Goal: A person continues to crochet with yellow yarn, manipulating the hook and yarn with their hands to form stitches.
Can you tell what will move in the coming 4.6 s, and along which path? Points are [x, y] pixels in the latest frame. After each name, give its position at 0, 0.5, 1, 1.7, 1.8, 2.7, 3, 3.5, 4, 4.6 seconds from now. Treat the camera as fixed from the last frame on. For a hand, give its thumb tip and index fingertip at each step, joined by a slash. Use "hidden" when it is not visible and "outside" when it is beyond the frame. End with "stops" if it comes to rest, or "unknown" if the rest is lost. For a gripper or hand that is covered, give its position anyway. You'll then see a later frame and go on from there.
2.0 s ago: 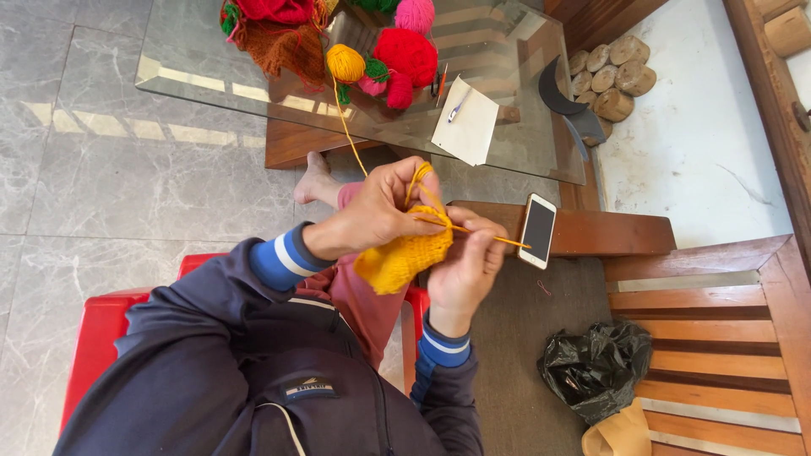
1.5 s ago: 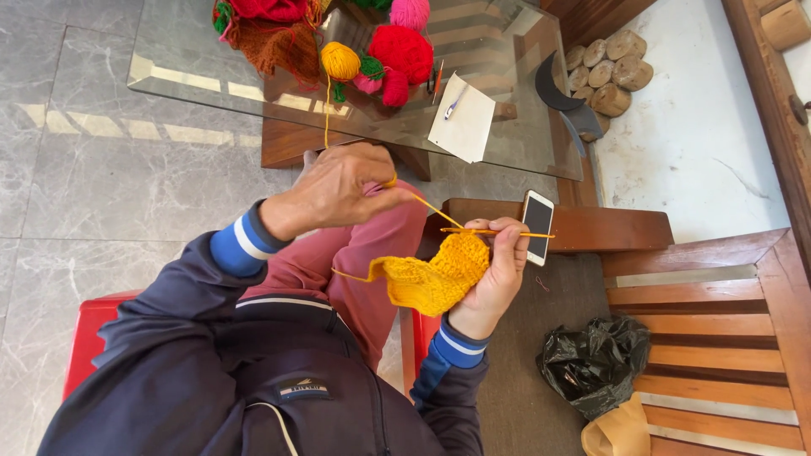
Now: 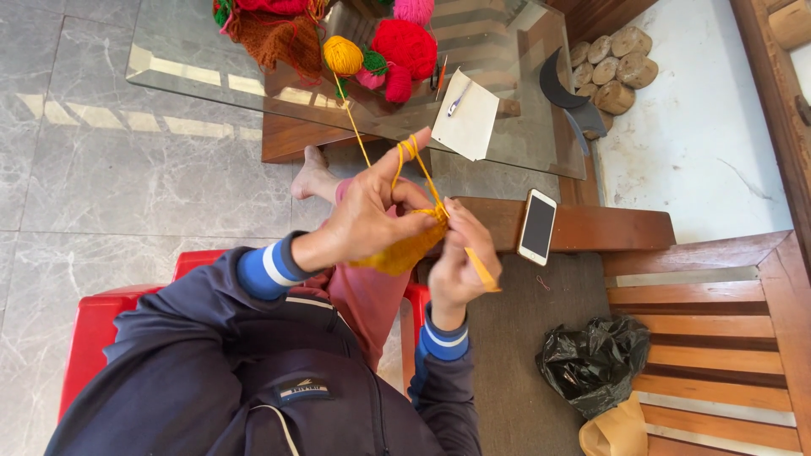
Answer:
orange crochet hook: [471, 253] [482, 226] [497, 241] [453, 239] [469, 249] [492, 232] [487, 233] [466, 250] [488, 260] [475, 238]
yellow crochet piece: [400, 248] [401, 251] [401, 248] [415, 239] [414, 241] [418, 263] [409, 253] [418, 247] [407, 243] [416, 253]
left hand: [432, 223]/[429, 135] [436, 223]/[449, 166] [428, 221]/[446, 166] [440, 221]/[446, 160] [436, 221]/[445, 162] [420, 187]/[399, 183] [432, 224]/[454, 189] [451, 229]/[455, 158] [439, 219]/[449, 162] [446, 229]/[455, 190]
right hand: [451, 233]/[452, 224] [507, 234]/[488, 226] [516, 247]/[494, 238] [448, 242]/[452, 225] [465, 248]/[459, 228] [509, 232]/[490, 234] [496, 231]/[479, 231] [459, 240]/[462, 226] [493, 269]/[478, 247] [490, 243]/[472, 235]

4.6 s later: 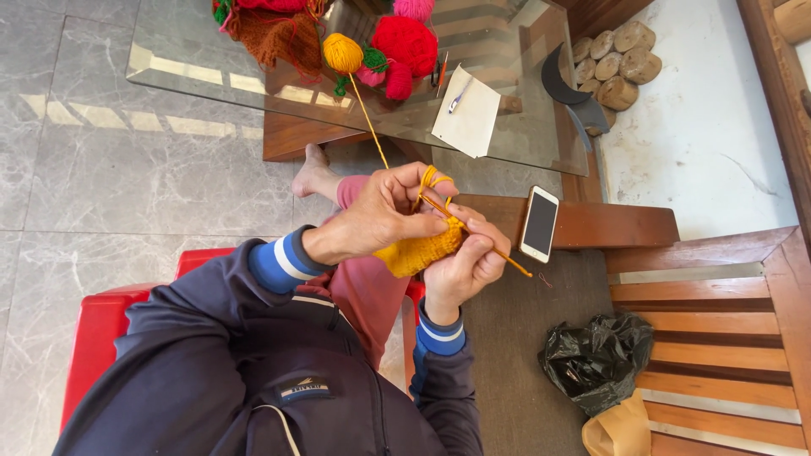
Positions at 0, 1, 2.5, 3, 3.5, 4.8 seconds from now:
orange crochet hook: [476, 236] [513, 236] [496, 256] [485, 259] [487, 253] [492, 242]
yellow crochet piece: [418, 251] [429, 255] [397, 243] [372, 252] [366, 247] [427, 251]
left hand: [448, 227]/[457, 188] [414, 187]/[388, 202] [439, 220]/[443, 135] [415, 236]/[453, 176] [410, 226]/[446, 177] [449, 237]/[459, 172]
right hand: [492, 241]/[474, 233] [533, 241]/[518, 240] [509, 265]/[493, 249] [498, 266]/[481, 252] [502, 260]/[480, 247] [500, 246]/[486, 228]

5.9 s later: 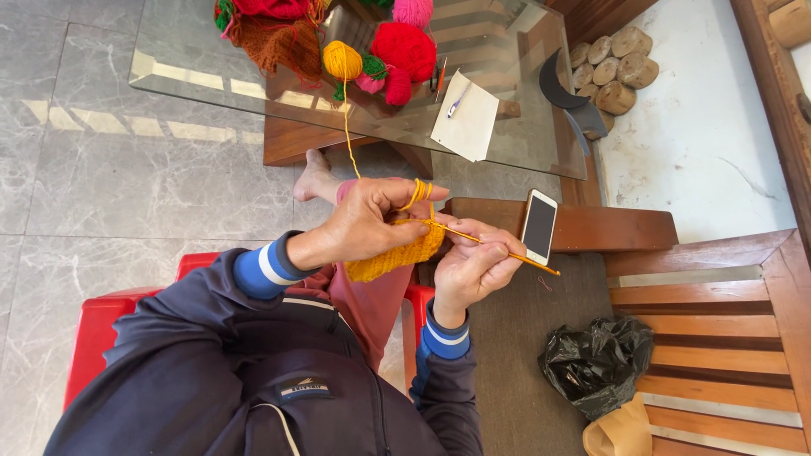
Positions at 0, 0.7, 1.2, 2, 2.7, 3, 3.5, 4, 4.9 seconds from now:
orange crochet hook: [494, 248] [460, 251] [499, 245] [476, 245] [500, 248] [455, 245] [473, 256] [459, 243] [480, 258]
yellow crochet piece: [395, 252] [399, 257] [393, 251] [403, 260] [404, 258] [411, 258] [415, 242] [410, 263] [407, 251]
left hand: [426, 226]/[445, 193] [435, 223]/[443, 172] [431, 221]/[432, 197] [441, 227]/[424, 129] [441, 228]/[446, 150] [444, 225]/[443, 152] [437, 220]/[437, 145] [443, 226]/[433, 147] [435, 222]/[434, 144]
right hand: [509, 253]/[491, 242] [457, 250]/[452, 232] [518, 251]/[495, 242] [484, 250]/[465, 231] [510, 252]/[489, 240] [442, 232]/[449, 222] [470, 261]/[464, 237] [451, 235]/[453, 224] [486, 263]/[472, 243]

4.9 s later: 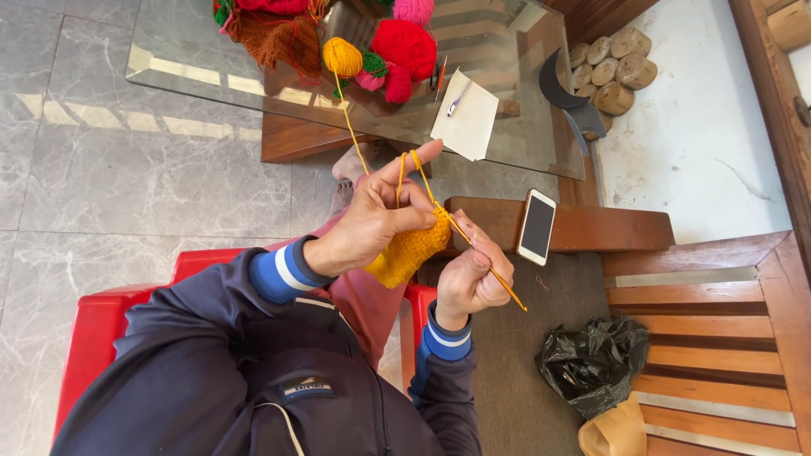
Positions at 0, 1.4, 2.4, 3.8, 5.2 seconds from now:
orange crochet hook: [482, 258] [502, 250] [492, 260] [495, 236] [470, 243]
yellow crochet piece: [408, 251] [401, 263] [412, 252] [423, 262] [412, 252]
left hand: [437, 222]/[436, 144] [444, 244]/[454, 178] [442, 224]/[444, 161] [407, 183]/[408, 209] [438, 234]/[417, 129]
right hand: [487, 263]/[474, 243] [520, 257]/[501, 247] [503, 268]/[484, 245] [517, 238]/[497, 239] [477, 249]/[463, 231]

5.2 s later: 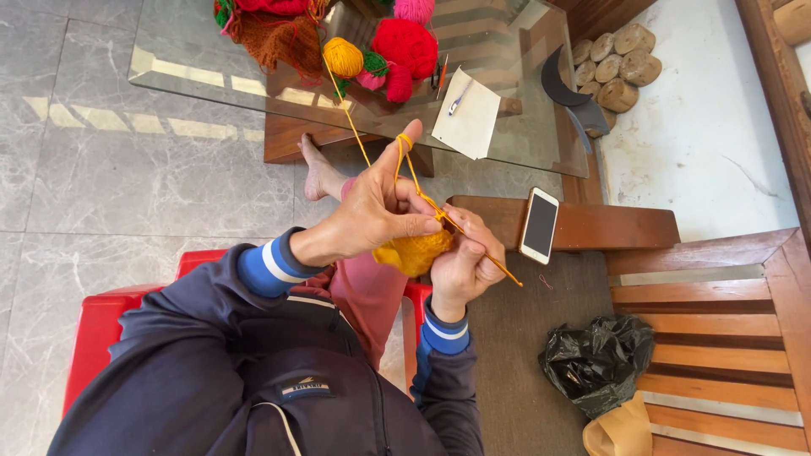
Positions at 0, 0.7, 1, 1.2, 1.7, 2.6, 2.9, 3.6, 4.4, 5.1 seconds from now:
orange crochet hook: [471, 241] [489, 247] [489, 254] [491, 242] [475, 246] [479, 243] [469, 255] [491, 237] [486, 253] [472, 235]
yellow crochet piece: [413, 251] [378, 259] [380, 258] [399, 253] [406, 256] [416, 242] [402, 270] [373, 259] [381, 262] [393, 261]
left hand: [439, 232]/[417, 127] [419, 232]/[443, 152] [418, 222]/[444, 159] [432, 235]/[445, 152] [440, 237]/[444, 153] [436, 222]/[444, 150] [446, 246]/[452, 170] [416, 236]/[441, 193] [424, 237]/[444, 198] [437, 250]/[458, 180]
right hand: [478, 247]/[464, 229] [508, 254]/[487, 239] [507, 262]/[487, 247] [501, 246]/[483, 231] [479, 248]/[467, 233] [480, 235]/[465, 221] [469, 264]/[469, 246] [511, 240]/[487, 233] [496, 257]/[479, 243] [478, 233]/[457, 228]

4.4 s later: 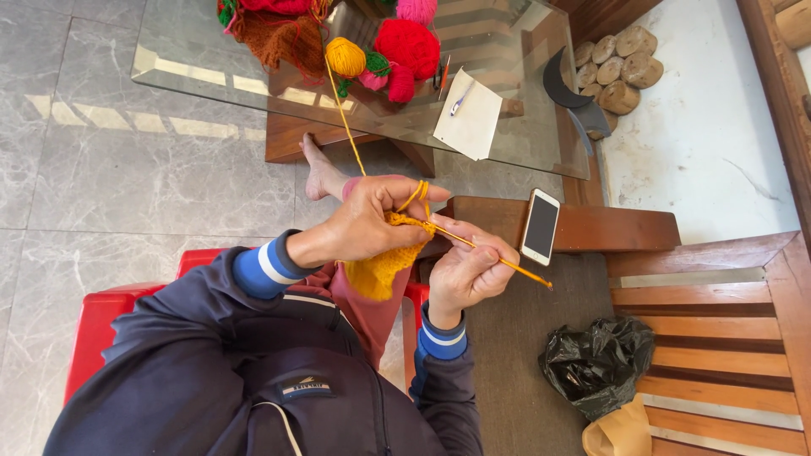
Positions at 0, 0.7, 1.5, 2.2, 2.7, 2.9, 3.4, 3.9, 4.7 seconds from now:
orange crochet hook: [488, 253] [474, 235] [498, 242] [449, 245] [489, 265] [496, 246] [469, 239] [467, 240] [496, 260]
yellow crochet piece: [383, 262] [395, 261] [377, 253] [395, 265] [384, 262] [384, 265] [400, 264] [417, 248] [391, 256]
left hand: [425, 237]/[446, 198] [439, 250]/[460, 180] [422, 234]/[451, 194] [439, 222]/[434, 171] [431, 237]/[446, 200] [425, 240]/[437, 209] [440, 251]/[454, 172] [447, 230]/[436, 142] [431, 236]/[446, 152]
right hand: [497, 258]/[481, 243] [479, 234]/[459, 228] [510, 245]/[491, 239] [440, 241]/[447, 228] [497, 271]/[482, 257] [514, 252]/[492, 244] [479, 243]/[462, 234] [464, 236]/[456, 226] [506, 264]/[490, 250]

